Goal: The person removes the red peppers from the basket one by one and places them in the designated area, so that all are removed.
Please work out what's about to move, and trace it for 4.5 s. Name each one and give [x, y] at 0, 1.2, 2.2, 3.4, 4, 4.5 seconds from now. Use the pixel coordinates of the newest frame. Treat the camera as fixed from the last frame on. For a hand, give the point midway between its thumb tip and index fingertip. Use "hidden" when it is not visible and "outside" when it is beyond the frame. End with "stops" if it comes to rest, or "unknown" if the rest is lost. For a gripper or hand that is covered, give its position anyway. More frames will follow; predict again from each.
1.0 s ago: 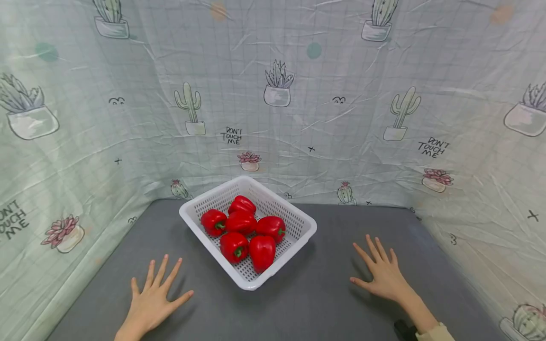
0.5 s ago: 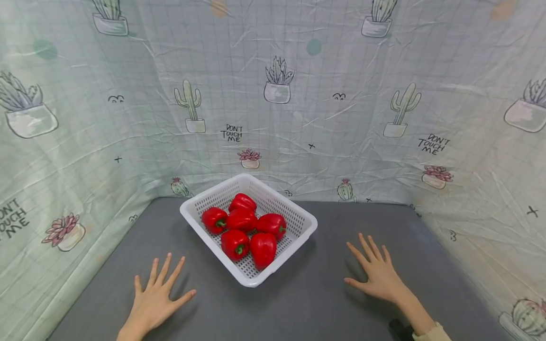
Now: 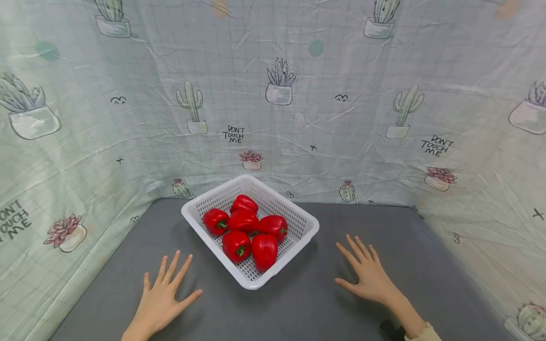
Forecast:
left hand: [196, 272] [221, 245] [210, 227] stops
right hand: [334, 263] [303, 243] [284, 228] [274, 221] [271, 224] [270, 231]

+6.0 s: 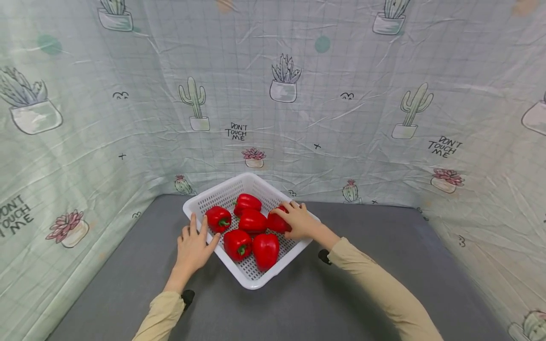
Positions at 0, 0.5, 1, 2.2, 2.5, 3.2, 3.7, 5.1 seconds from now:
red bell pepper: [280, 221] [287, 221] [296, 221] [309, 218] [315, 215] [330, 209] [332, 204] [335, 208]
right hand: [276, 225] [282, 224] [289, 226] [301, 217] [308, 215] [324, 206] [326, 200] [331, 201]

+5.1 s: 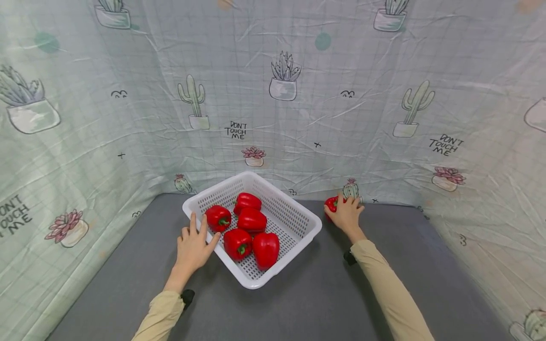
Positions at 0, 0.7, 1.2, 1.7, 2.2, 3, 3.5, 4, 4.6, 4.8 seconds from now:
right hand: [332, 200] [332, 203] [331, 203] [332, 204] [332, 205] [327, 196] [311, 196] [286, 212] [270, 231] [266, 235]

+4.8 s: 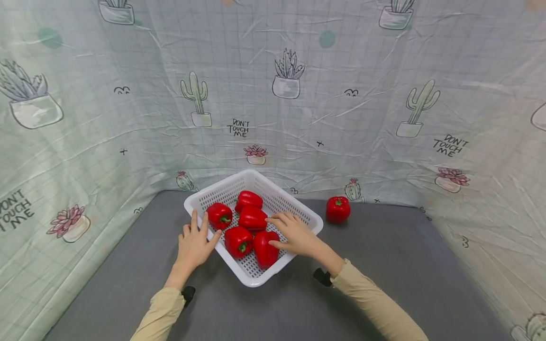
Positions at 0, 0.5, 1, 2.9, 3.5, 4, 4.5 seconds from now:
red bell pepper: [266, 248] [266, 248] [266, 248] [268, 241] [268, 234] [274, 228] [286, 226]

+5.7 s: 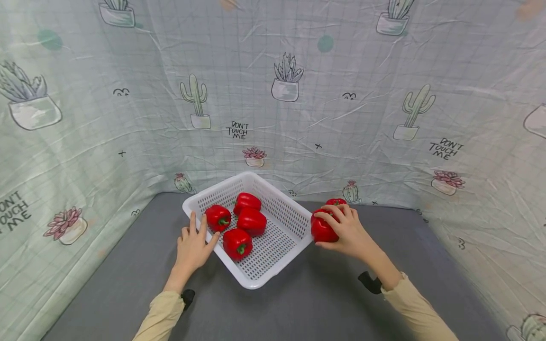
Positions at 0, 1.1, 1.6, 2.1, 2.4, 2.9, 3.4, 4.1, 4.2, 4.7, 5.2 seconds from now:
red bell pepper: [325, 226] [361, 229] [366, 226] [364, 218] [361, 214] stops
right hand: [315, 232] [355, 228] [360, 224] [359, 217] [355, 212] [354, 209] [351, 211] [351, 212] [352, 213] [358, 217] [350, 221]

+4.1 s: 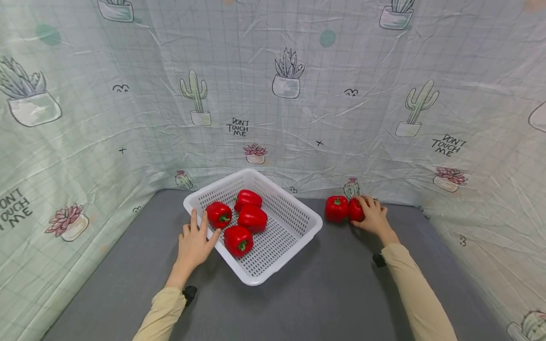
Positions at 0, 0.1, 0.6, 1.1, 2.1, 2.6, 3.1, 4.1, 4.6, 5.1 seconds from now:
right hand: [352, 210] [353, 210] [359, 214] [351, 219] [309, 223] [279, 223] [269, 232] [262, 223] [257, 202] [249, 205]

